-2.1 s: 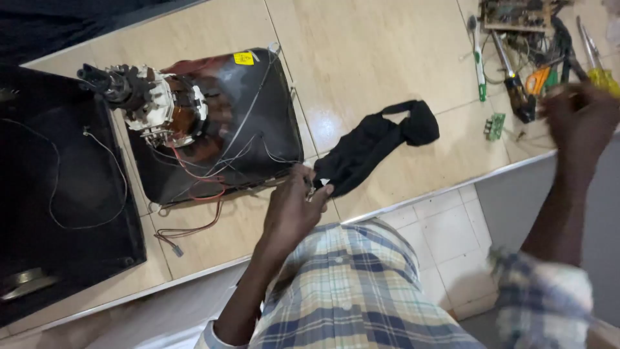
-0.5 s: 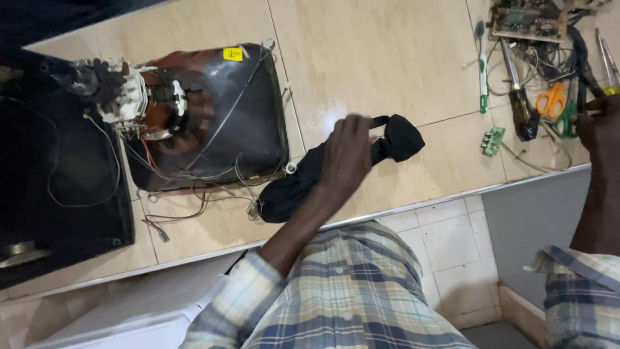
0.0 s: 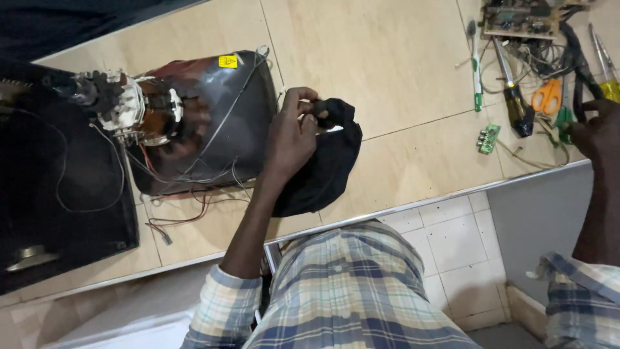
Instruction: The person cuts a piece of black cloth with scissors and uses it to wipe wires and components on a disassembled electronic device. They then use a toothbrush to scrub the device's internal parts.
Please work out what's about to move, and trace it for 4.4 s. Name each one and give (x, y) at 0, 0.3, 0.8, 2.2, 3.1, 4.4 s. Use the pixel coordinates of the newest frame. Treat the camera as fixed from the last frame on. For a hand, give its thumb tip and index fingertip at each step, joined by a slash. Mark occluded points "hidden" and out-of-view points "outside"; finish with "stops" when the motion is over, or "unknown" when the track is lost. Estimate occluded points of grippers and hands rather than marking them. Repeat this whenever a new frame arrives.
large black cloth: (329, 165) (335, 173) (340, 171) (362, 153) (389, 123) (382, 125)
green-handled scissors: (564, 116) (564, 116) (572, 113) outside (426, 213) (389, 227)
left hand: (311, 117)/(317, 100) (328, 125)/(345, 115) (344, 141)/(333, 149) (401, 41)/(424, 36) (281, 170)/(289, 152) (355, 111)/(355, 108)
right hand: (559, 127)/(579, 108) (566, 125)/(581, 113) (561, 127)/(573, 124) (591, 166)/(613, 166) (415, 232)/(402, 209) (396, 243)/(375, 223)

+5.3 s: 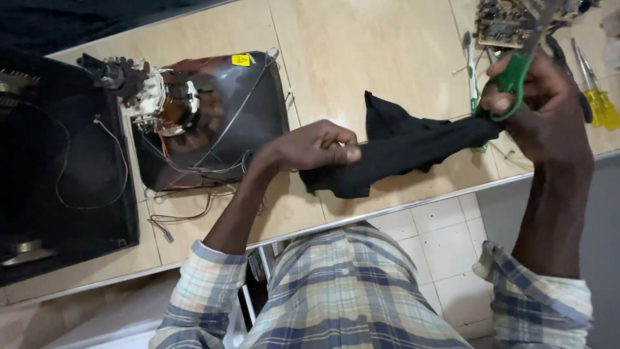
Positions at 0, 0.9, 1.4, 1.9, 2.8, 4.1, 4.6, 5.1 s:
large black cloth: (402, 147) (404, 140) (402, 139) (401, 142) (398, 140) (401, 138) (398, 137) (393, 133)
green-handled scissors: (521, 60) (381, 202) (370, 188) (375, 190) (380, 193) (385, 189) (379, 182) (379, 180)
left hand: (360, 157)/(338, 165) (354, 162)/(339, 151) (357, 172)/(344, 142) (360, 175)/(360, 141) (369, 180)/(366, 132) (379, 179)/(381, 162) (375, 173)/(376, 171) (376, 177)/(376, 176)
right hand: (491, 100)/(490, 72) (385, 217)/(371, 217) (379, 204)/(356, 202) (389, 208)/(364, 206) (383, 212)/(375, 216) (396, 212)/(365, 207) (397, 200)/(364, 203) (387, 197)/(363, 197)

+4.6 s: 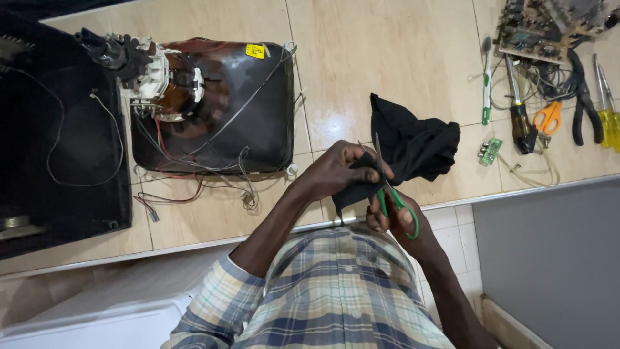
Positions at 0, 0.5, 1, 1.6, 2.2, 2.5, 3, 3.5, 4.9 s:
large black cloth: (414, 145) (409, 142) (409, 144) (409, 146) (410, 146) (410, 147) (407, 133) (414, 142) (405, 149)
green-handled scissors: (387, 188) (387, 187) (390, 189) (383, 184) (382, 179) (377, 181) (423, 160) (494, 142) (429, 188)
left hand: (386, 181)/(386, 178) (387, 185)/(386, 183) (381, 190)/(366, 193) (367, 177)/(350, 181) (368, 179)/(353, 184) (363, 186)/(355, 189) (382, 165)/(397, 158) (344, 121)/(342, 99) (384, 165)/(377, 157)
right hand: (404, 209)/(368, 207) (394, 205)/(368, 201) (408, 199)/(370, 193) (409, 188)/(372, 205) (415, 178)/(370, 195) (405, 186)/(366, 196) (398, 178)/(401, 142) (443, 152)/(471, 130) (418, 218)/(406, 188)

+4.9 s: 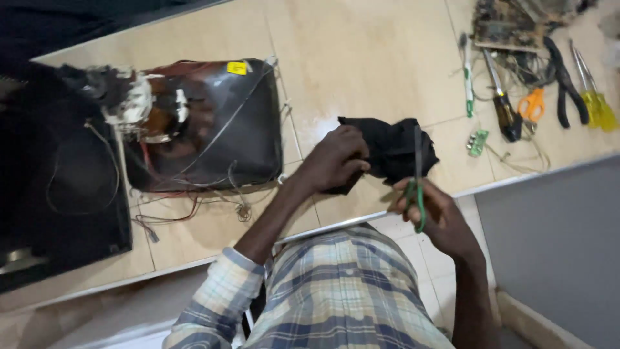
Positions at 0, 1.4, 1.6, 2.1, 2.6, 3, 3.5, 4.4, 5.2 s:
large black cloth: (392, 148) (382, 156) (380, 156) (376, 160) (379, 146) (436, 151) outside (579, 92) (525, 114)
small black cloth piece: hidden hidden hidden hidden (324, 176) (322, 184) (333, 181) (338, 170) (303, 179)
green-handled scissors: (418, 184) (371, 195) (364, 197) (353, 195) (391, 174) (507, 134) outside (567, 98) (534, 110)
left hand: (373, 166)/(366, 159) (370, 179)/(371, 173) (369, 188)/(371, 183) (357, 196)/(358, 189) (331, 161)/(329, 135) (324, 172)/(319, 147) (340, 176)/(336, 149) (323, 155)/(321, 149) (271, 171)/(277, 170)
right hand: (409, 215)/(396, 186) (391, 214)/(367, 215) (384, 224)/(361, 217) (368, 212)/(355, 218) (372, 183)/(398, 150) (445, 150)/(473, 140) outside (557, 119)/(557, 116) (315, 154)/(322, 146)

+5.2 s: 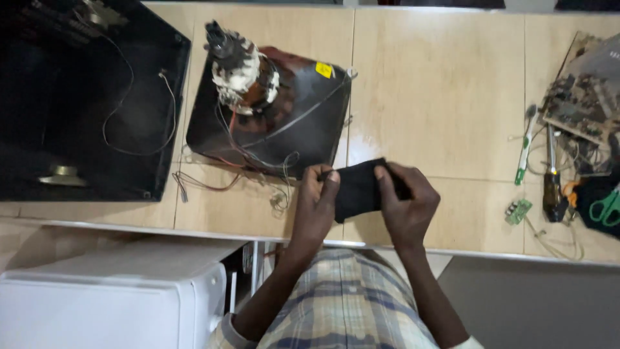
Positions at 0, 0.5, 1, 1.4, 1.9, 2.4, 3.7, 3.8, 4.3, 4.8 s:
small black cloth piece: (356, 189) (341, 180) (339, 167) (350, 117) (314, 77) (388, 110) (203, 138) (198, 131) (196, 136) (271, 117)
bundle of thin wires: (235, 170) (235, 170) (235, 170) (235, 170) (235, 170) (235, 170) (219, 157) (224, 165) (224, 166) (243, 144)
left hand: (331, 172)/(333, 173) (334, 162)/(340, 154) (311, 158)/(329, 159) (143, 89)/(143, 65) (255, 88)/(213, 30) (248, 89)/(219, 30) (169, 130)/(191, 106) (174, 131)/(195, 108) (175, 136)/(198, 112) (193, 133)/(210, 111)
right hand: (376, 170)/(384, 165) (382, 197)/(371, 183) (360, 169)/(352, 159) (369, 111)/(362, 104) (318, 67)/(326, 39) (396, 123)/(400, 105) (197, 128)/(205, 111) (180, 113)/(180, 102) (180, 130)/(184, 120) (262, 97)/(279, 92)

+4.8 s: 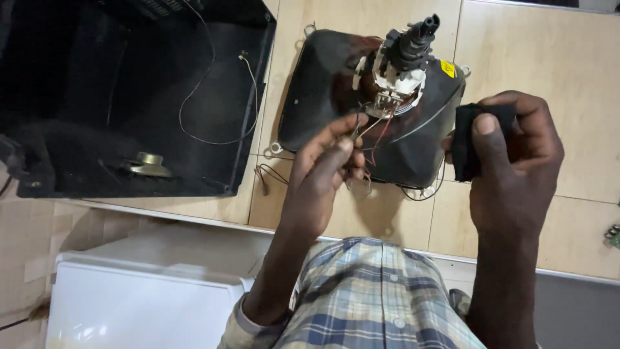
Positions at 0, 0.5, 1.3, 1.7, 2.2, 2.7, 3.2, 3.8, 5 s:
small black cloth piece: (475, 139) (400, 125) (399, 137) (403, 152) (441, 188) (405, 158) (367, 170) (397, 152) (392, 162)
bundle of thin wires: (360, 150) (368, 166) (376, 176) (380, 178) (379, 155) (371, 166) (366, 209) (366, 192) (386, 213)
left hand: (351, 144)/(362, 118) (368, 127)/(380, 109) (372, 143)/(382, 117) (376, 158)/(384, 129) (369, 139)/(381, 129) (364, 176)/(370, 155) (356, 174)/(375, 137) (367, 216)/(383, 188) (392, 231)/(407, 231)
right hand: (480, 117)/(484, 109) (379, 103)/(384, 92) (381, 126)/(384, 113) (382, 135)/(388, 121) (427, 166)/(439, 166) (414, 167)/(427, 153) (365, 160)/(365, 156) (418, 134)/(423, 135) (396, 143)/(385, 156)

